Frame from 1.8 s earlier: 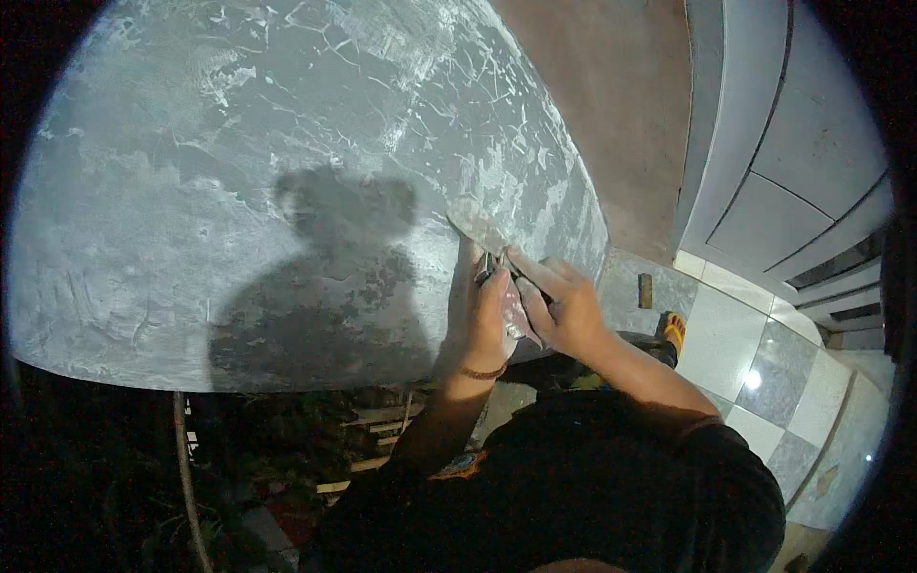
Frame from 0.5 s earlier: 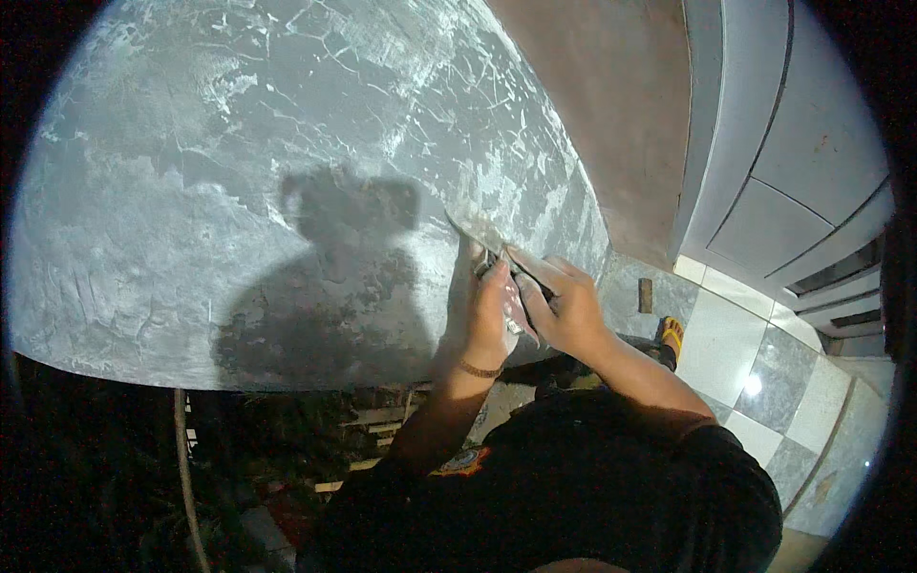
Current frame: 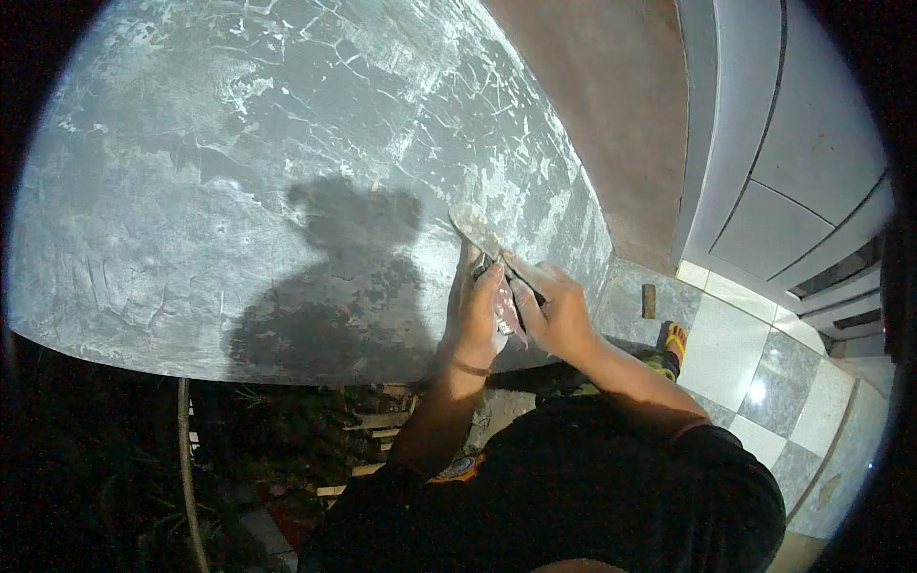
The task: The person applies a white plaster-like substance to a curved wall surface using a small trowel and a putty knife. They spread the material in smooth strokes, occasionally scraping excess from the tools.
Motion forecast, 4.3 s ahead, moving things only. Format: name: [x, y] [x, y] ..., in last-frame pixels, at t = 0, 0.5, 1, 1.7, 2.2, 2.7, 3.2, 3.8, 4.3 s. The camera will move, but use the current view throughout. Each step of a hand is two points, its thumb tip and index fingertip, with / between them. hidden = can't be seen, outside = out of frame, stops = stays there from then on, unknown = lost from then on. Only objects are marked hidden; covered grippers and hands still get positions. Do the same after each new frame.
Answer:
metal putty knife with dark handle: [493, 246] [495, 246] [494, 232] [489, 215] [489, 232] [490, 191] [503, 169] [497, 216] [493, 218]
crumpled shiny plastic packet: [503, 304] [506, 302] [507, 287] [507, 273] [507, 287] [507, 251] [523, 225] [515, 270] [515, 274]
left hand: [494, 267]/[489, 237] [492, 261]/[489, 231] [493, 257]/[497, 230] [485, 241]/[496, 218] [490, 241]/[488, 211] [502, 234]/[483, 193] [515, 204]/[491, 174] [514, 237]/[497, 203] [510, 245]/[493, 212]
right hand: [521, 288]/[511, 252] [520, 286]/[511, 249] [522, 277]/[514, 242] [521, 261]/[506, 224] [521, 256]/[504, 222] [525, 245]/[514, 210] [534, 223]/[524, 192] [530, 246]/[516, 208] [532, 259]/[517, 219]

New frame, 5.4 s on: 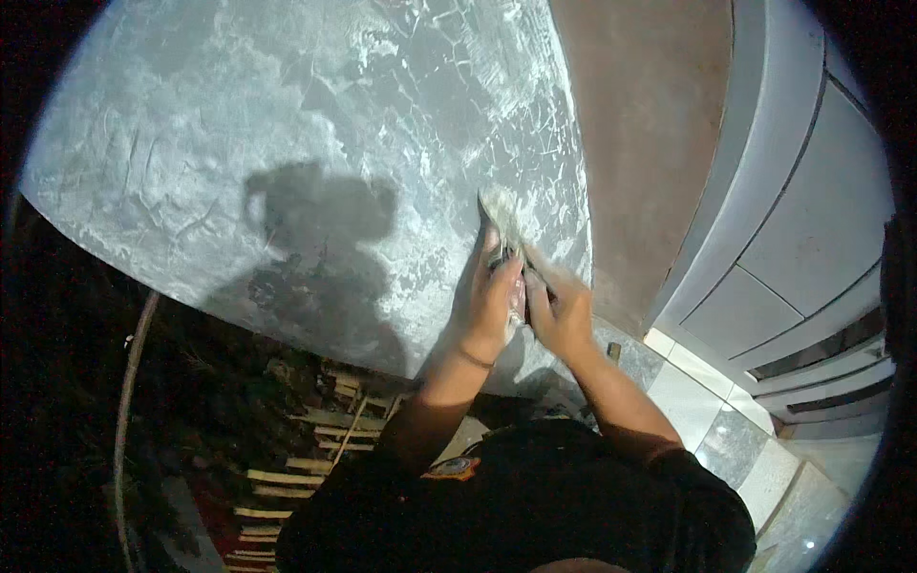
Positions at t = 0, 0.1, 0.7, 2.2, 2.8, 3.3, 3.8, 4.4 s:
metal putty knife with dark handle: [510, 231] [509, 220] [503, 257] [531, 232] [512, 247] [520, 202] [537, 189] [545, 143]
crumpled shiny plastic packet: [514, 284] [513, 277] [512, 309] [539, 275] [518, 290] [527, 258] [544, 248] [554, 205]
left hand: [513, 260]/[496, 224] [515, 256]/[499, 213] [508, 279]/[497, 243] [535, 256]/[524, 227] [520, 259]/[509, 227] [527, 246]/[511, 207] [544, 209]/[520, 171] [557, 177]/[533, 143]
right hand: [529, 283]/[523, 246] [531, 279]/[529, 240] [526, 300]/[518, 261] [549, 278]/[545, 250] [532, 280]/[530, 252] [539, 265]/[537, 237] [553, 230]/[550, 200] [567, 193]/[562, 168]

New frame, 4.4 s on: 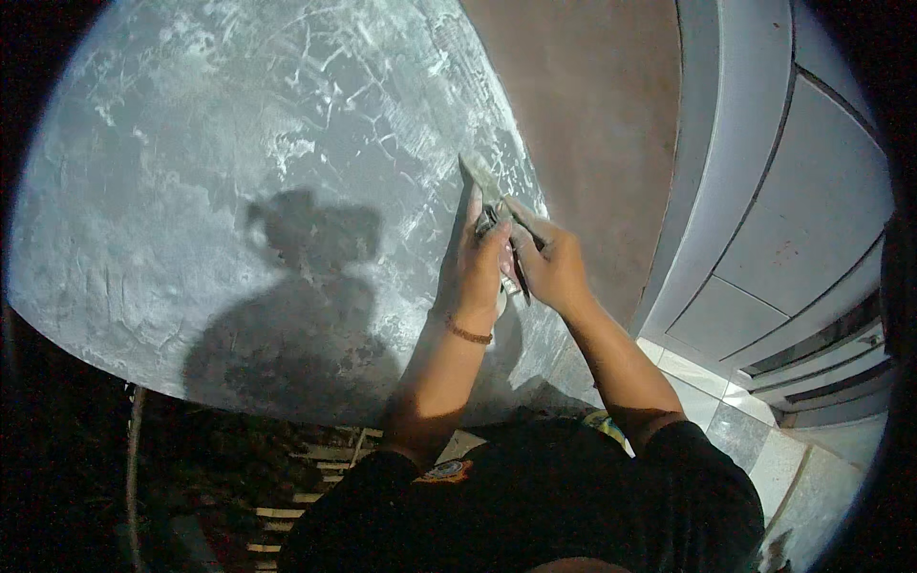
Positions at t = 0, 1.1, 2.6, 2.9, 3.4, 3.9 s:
metal putty knife with dark handle: [493, 195] [569, 234] [558, 255] [555, 251] stops
crumpled shiny plastic packet: [506, 258] [490, 281] [510, 272] stops
left hand: [504, 232]/[483, 194] [491, 303]/[480, 248] [509, 277]/[515, 254] stops
right hand: [518, 243]/[513, 216] [591, 266]/[583, 239] [561, 265]/[558, 250] [560, 264]/[557, 249] [562, 263]/[558, 247] [564, 273]/[563, 255]

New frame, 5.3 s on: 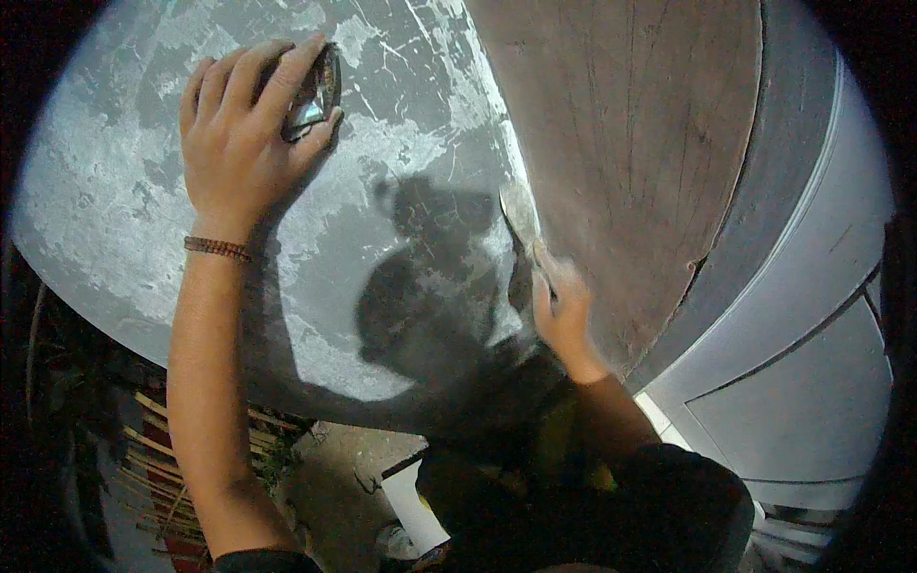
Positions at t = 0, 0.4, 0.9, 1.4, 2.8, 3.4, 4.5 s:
metal putty knife with dark handle: [532, 242] [528, 211] [473, 48] [470, 52] outside outside outside
crumpled shiny plastic packet: [314, 95] [315, 93] [320, 95] [323, 90] [324, 92] [327, 91] [334, 94]
left hand: [324, 108]/[318, 39] [322, 109]/[320, 37] [326, 115]/[330, 38] [330, 116]/[331, 41] [337, 113]/[335, 39] [337, 118]/[335, 40] [343, 119]/[339, 42]
right hand: [538, 276]/[537, 245] [539, 249]/[537, 218] [498, 109]/[493, 70] [478, 70]/[472, 34] outside outside outside

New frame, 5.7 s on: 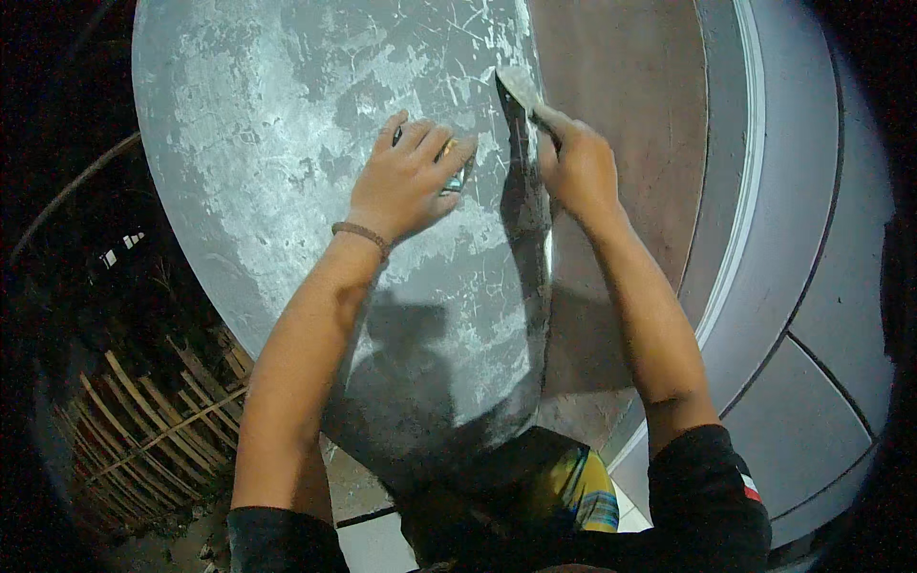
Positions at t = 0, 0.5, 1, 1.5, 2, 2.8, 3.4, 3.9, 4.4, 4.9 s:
metal putty knife with dark handle: [530, 105] [525, 83] [523, 91] [526, 116] [519, 80] [528, 85] [528, 113] [521, 73] [518, 23] [531, 335]
right hand: [547, 128]/[538, 102] [544, 129]/[535, 100] [537, 129]/[530, 101] [542, 134]/[531, 104] [538, 114]/[529, 87] [550, 128]/[539, 100] [546, 137]/[538, 112] [536, 100]/[529, 76] [531, 55]/[525, 34] [535, 356]/[535, 328]

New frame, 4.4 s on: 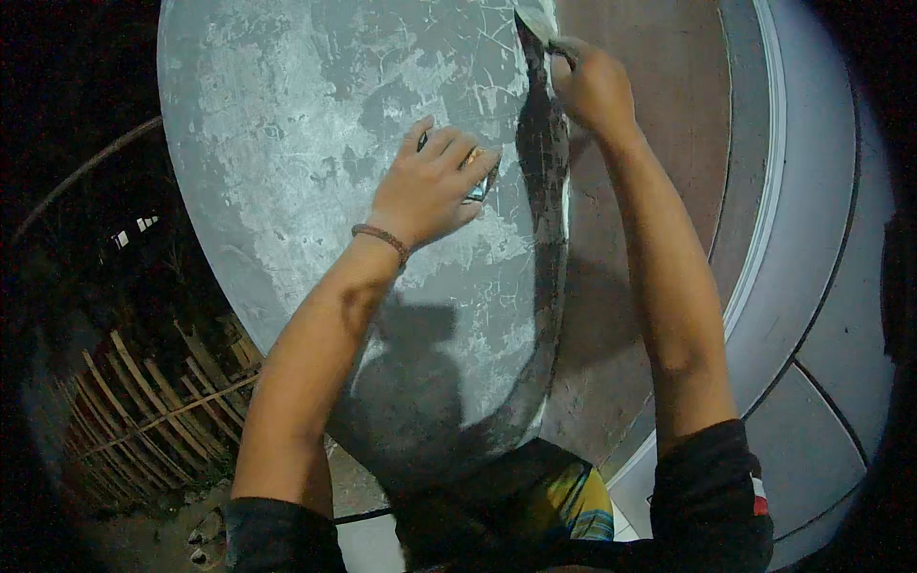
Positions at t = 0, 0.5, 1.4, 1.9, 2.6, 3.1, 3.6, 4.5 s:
metal putty knife with dark handle: [547, 36] [541, 348] [536, 296] [544, 285] [558, 189] [564, 235] [563, 204] [558, 95]
right hand: [559, 69]/[554, 47] [543, 369]/[546, 341] [539, 324]/[539, 297] [547, 305]/[548, 279] [562, 249]/[565, 214] [561, 262]/[564, 224] [567, 237]/[568, 202] [566, 127]/[566, 103]

